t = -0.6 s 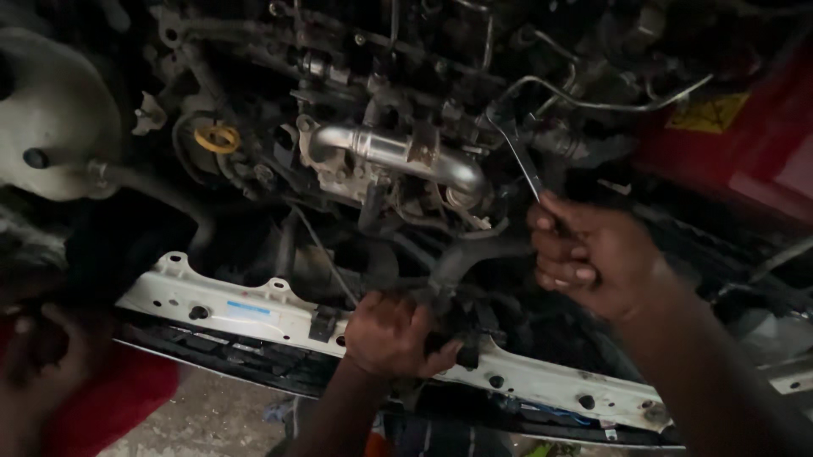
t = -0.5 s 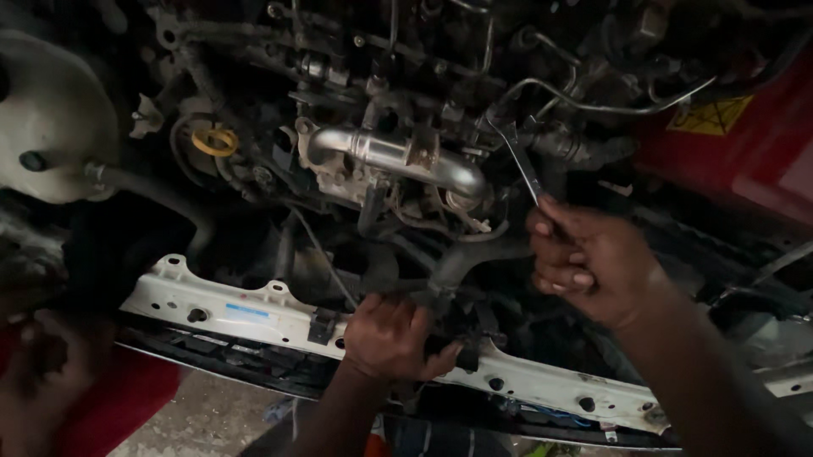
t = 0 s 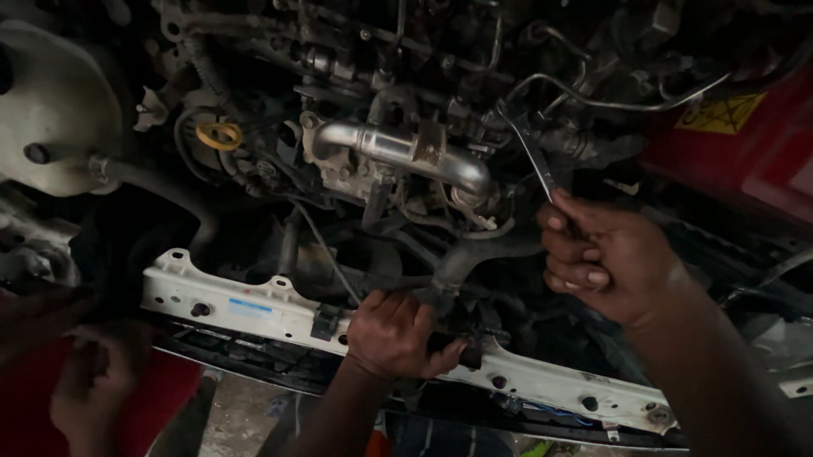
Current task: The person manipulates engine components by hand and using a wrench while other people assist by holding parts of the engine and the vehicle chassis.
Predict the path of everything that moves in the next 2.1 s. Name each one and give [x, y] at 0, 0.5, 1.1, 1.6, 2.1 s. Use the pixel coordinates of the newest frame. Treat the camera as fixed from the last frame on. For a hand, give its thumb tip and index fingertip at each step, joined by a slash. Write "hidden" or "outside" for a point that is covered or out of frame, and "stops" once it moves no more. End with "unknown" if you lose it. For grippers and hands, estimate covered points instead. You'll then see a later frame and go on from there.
silver open-end wrench: [535, 160] [528, 154] [523, 159] [490, 158] [513, 146]
left hand: [460, 337]/[416, 322] [466, 347]/[438, 301] [452, 335]/[443, 325] [456, 324]/[429, 289] [423, 282]/[407, 278]
right hand: [565, 192]/[562, 225] [560, 192]/[591, 240] [535, 203]/[543, 243] [515, 166]/[496, 207] [545, 175]/[545, 160]

